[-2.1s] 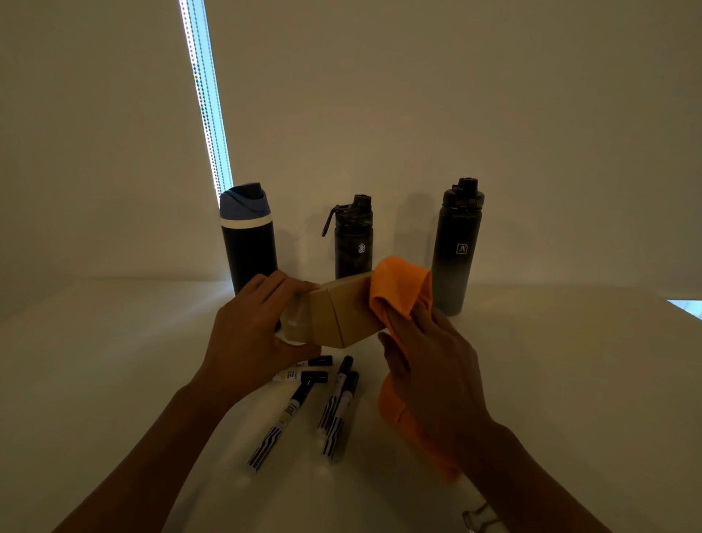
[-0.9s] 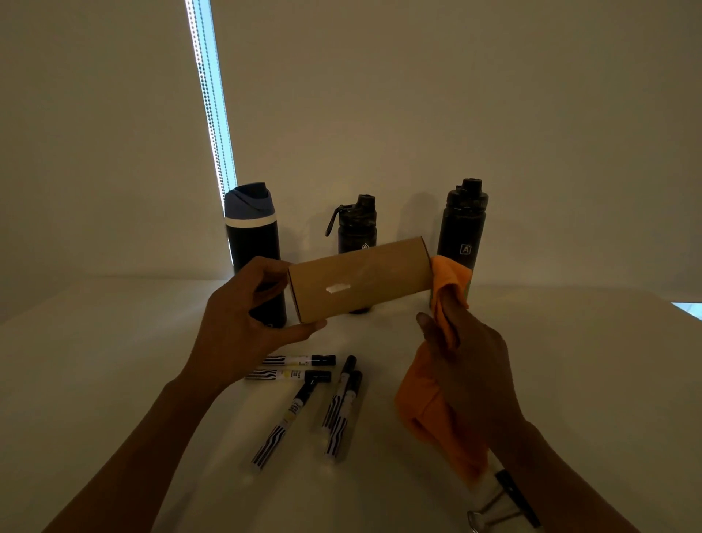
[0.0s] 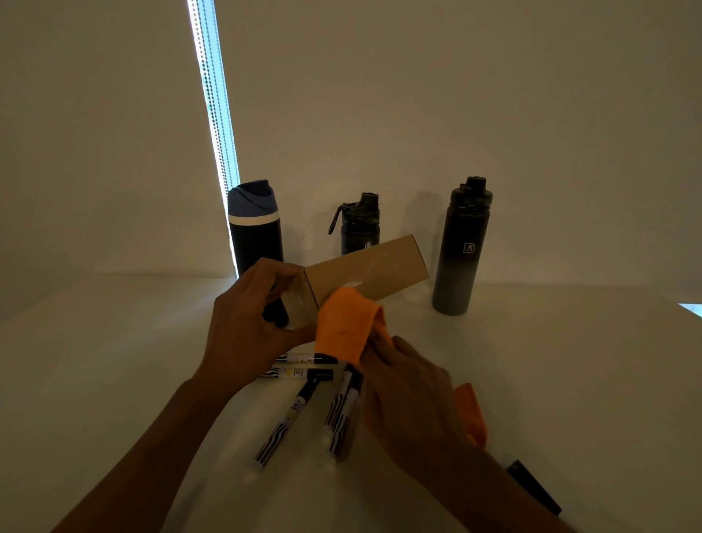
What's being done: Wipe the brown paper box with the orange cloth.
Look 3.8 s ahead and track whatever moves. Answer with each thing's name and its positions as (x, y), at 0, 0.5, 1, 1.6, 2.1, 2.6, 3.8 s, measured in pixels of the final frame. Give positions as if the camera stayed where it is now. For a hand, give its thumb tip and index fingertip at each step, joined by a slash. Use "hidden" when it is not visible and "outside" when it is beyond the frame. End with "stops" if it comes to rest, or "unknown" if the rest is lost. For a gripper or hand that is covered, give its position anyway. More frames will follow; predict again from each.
brown cardboard box: (356, 277) (362, 288) (363, 283) (360, 299) (398, 292) (375, 298) (383, 291)
orange cloth: (348, 326) (427, 388) (339, 329) (417, 297) (358, 307) (437, 394) (442, 384)
left hand: (323, 325)/(302, 279) (332, 334)/(311, 286) (329, 327)/(309, 282) (333, 334)/(316, 289) (345, 342)/(327, 290) (341, 340)/(325, 285) (344, 341)/(324, 269)
right hand: (357, 409)/(349, 352) (442, 348)/(438, 302) (344, 428)/(338, 354) (415, 366)/(401, 319) (356, 401)/(352, 335) (445, 337)/(447, 285) (419, 321)/(431, 275)

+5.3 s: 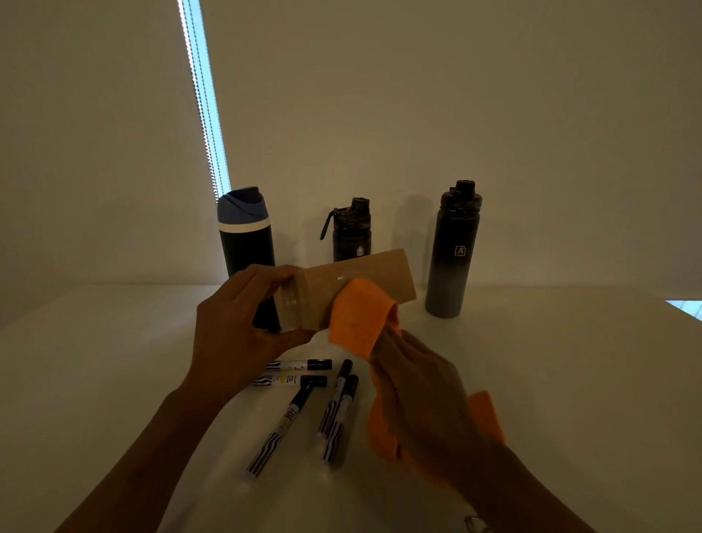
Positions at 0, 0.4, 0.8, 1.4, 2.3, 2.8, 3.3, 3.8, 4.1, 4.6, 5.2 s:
brown cardboard box: (340, 282) (336, 280) (339, 280) (367, 285) (373, 293) (348, 305) (332, 281) (334, 317) (348, 310) (375, 289) (352, 286)
orange cloth: (363, 319) (390, 305) (351, 325) (332, 314) (327, 318) (404, 387) (365, 314) (393, 305) (413, 387) (452, 395) (428, 390)
left hand: (315, 328)/(293, 276) (311, 323)/(284, 270) (313, 328)/(287, 275) (326, 327)/(300, 288) (327, 340)/(305, 295) (327, 338)/(302, 293) (318, 327)/(289, 278) (329, 338)/(305, 294) (336, 343)/(316, 279) (323, 333)/(302, 260) (312, 334)/(289, 275)
right hand: (368, 368)/(359, 333) (395, 380)/(393, 325) (356, 399)/(345, 337) (327, 414)/(338, 333) (339, 427)/(338, 340) (414, 327)/(407, 299) (374, 363)/(362, 337) (376, 353)/(387, 311) (408, 342)/(410, 295) (433, 321)/(450, 266) (443, 332)/(433, 299)

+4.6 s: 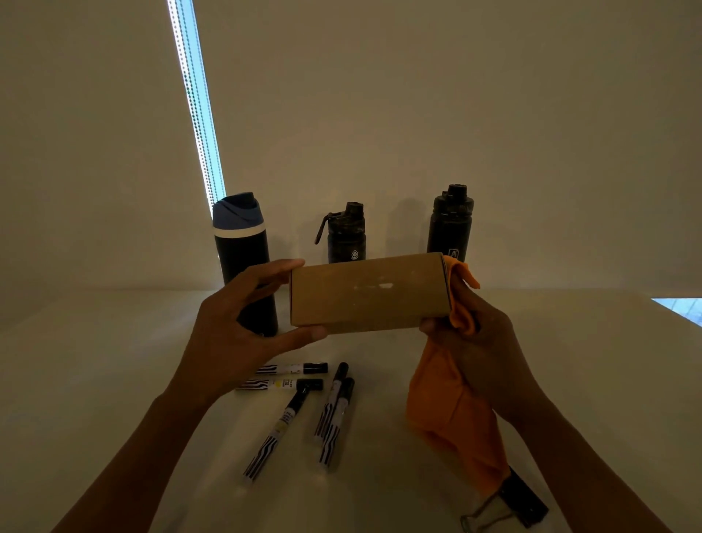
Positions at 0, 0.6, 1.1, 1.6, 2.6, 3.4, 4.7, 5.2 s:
brown cardboard box: (370, 292) (347, 289) (352, 284) (343, 295) (369, 288) (354, 302) (350, 289) (329, 276)
orange cloth: (446, 396) (423, 391) (344, 332) (411, 398) (335, 316) (426, 391) (442, 397) (434, 399)
left hand: (319, 336)/(297, 264) (308, 337)/(284, 279) (317, 335)/(294, 286) (322, 344)/(295, 289) (327, 344)/(300, 295) (333, 349)/(318, 295) (316, 328)/(291, 277) (284, 291)/(269, 282)
right hand: (426, 323)/(442, 269) (437, 333)/(426, 301) (355, 377)/(340, 331) (420, 354)/(417, 303) (347, 412)/(343, 327) (425, 333)/(428, 282) (427, 321)/(428, 298) (427, 321)/(423, 309)

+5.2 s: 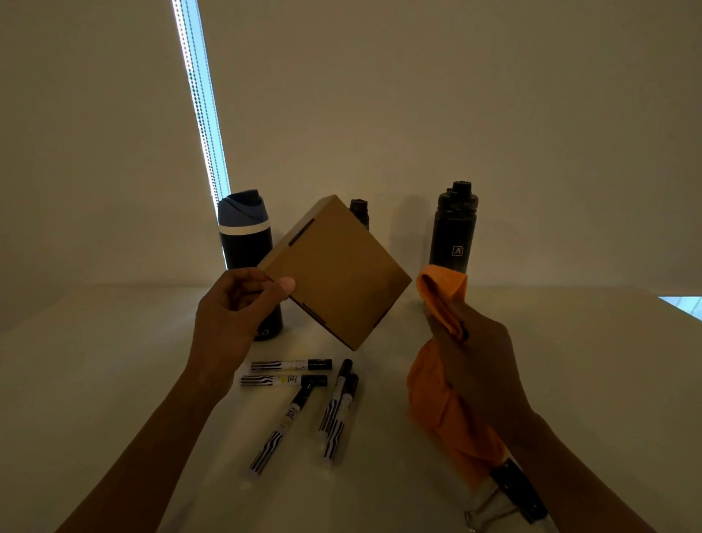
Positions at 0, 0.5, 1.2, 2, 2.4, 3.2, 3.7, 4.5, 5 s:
brown cardboard box: (335, 273) (330, 266) (358, 265) (346, 266) (348, 260) (360, 303) (377, 304) (356, 297) (288, 330)
orange cloth: (439, 396) (369, 320) (357, 314) (425, 394) (431, 399) (450, 401) (438, 385) (456, 376) (456, 376)
left hand: (290, 288)/(274, 279) (276, 274)/(272, 276) (311, 291)/(295, 281) (293, 282)/(284, 279) (296, 279)/(297, 285) (288, 280)/(295, 304) (313, 350)/(302, 288) (300, 332)/(287, 282) (196, 360)/(212, 318)
right hand: (432, 318)/(427, 306) (382, 371)/(360, 327) (378, 393)/(357, 326) (427, 322)/(431, 337) (410, 305)/(406, 321) (425, 304)/(418, 322) (438, 323)/(431, 298) (442, 282)/(438, 297) (345, 316)/(346, 327)

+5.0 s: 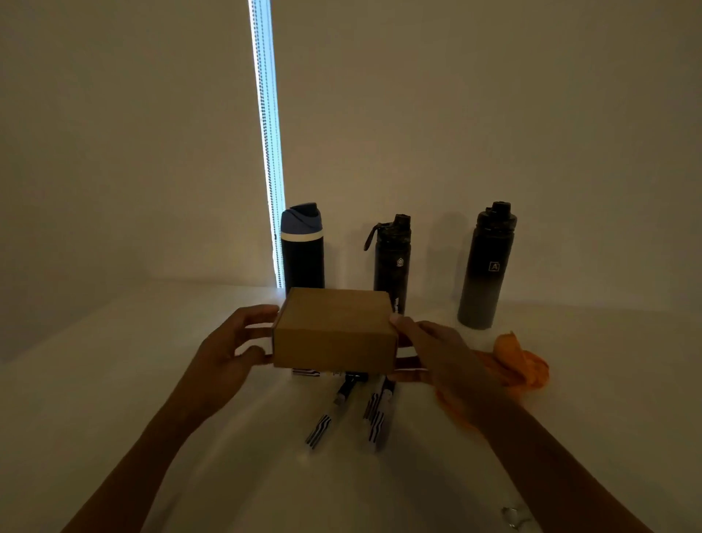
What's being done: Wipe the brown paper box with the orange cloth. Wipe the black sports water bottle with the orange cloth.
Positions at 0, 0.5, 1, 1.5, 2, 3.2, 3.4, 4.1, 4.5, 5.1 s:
brown cardboard box: (335, 329) (235, 342) (226, 329) (227, 320) (221, 319) stops
orange cloth: (507, 370) (507, 370) (507, 370) (507, 370) (507, 370) (482, 391) (476, 397) (459, 372) (453, 377) (447, 378)
black sports water bottle with carry loop: (393, 262) (393, 262) (393, 262) (393, 262) (393, 262) (389, 269) (378, 271) (349, 289) (354, 296) (356, 296)
left hand: (263, 346)/(278, 312) (175, 360)/(176, 334) (179, 348)/(169, 325) (180, 336)/(162, 315) (265, 332)/(260, 326) (406, 291)/(377, 283) (393, 292)/(370, 288) (367, 315)/(342, 301) (371, 321)/(349, 306) (370, 319)/(354, 308)
right hand: (392, 318)/(391, 329) (262, 360)/(280, 345) (248, 351)/(257, 338) (259, 340)/(262, 330) (353, 344)/(355, 338) (495, 347)/(490, 336) (481, 361)/(485, 352) (468, 308)/(460, 319) (442, 353)/(448, 352) (442, 325)/(438, 350)

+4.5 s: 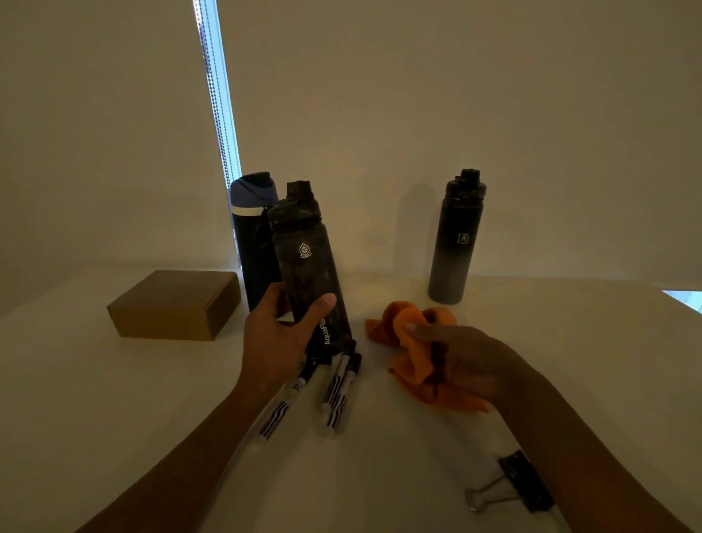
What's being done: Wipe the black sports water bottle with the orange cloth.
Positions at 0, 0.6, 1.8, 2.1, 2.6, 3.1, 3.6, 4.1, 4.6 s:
orange cloth: (418, 354) (408, 356) (436, 324) (387, 351) (356, 345) (342, 340) (338, 345) (351, 325) (364, 323)
black sports water bottle with carry loop: (309, 273) (312, 273) (315, 275) (321, 273) (306, 264) (301, 266) (304, 267) (317, 271) (331, 286)
left hand: (328, 299)/(307, 284) (327, 297)/(312, 286) (325, 293)/(318, 280) (325, 295)/(322, 274) (299, 269)/(306, 275) (277, 269)/(311, 277) (282, 269)/(318, 281) (288, 270)/(320, 277) (305, 277)/(338, 287)
right hand: (406, 330)/(415, 329) (403, 301)/(401, 327) (470, 271)/(447, 258) (395, 323)/(386, 312) (353, 381)/(351, 335) (341, 418)/(336, 342) (345, 420)/(343, 335) (353, 401)/(349, 317) (363, 380)/(359, 299)

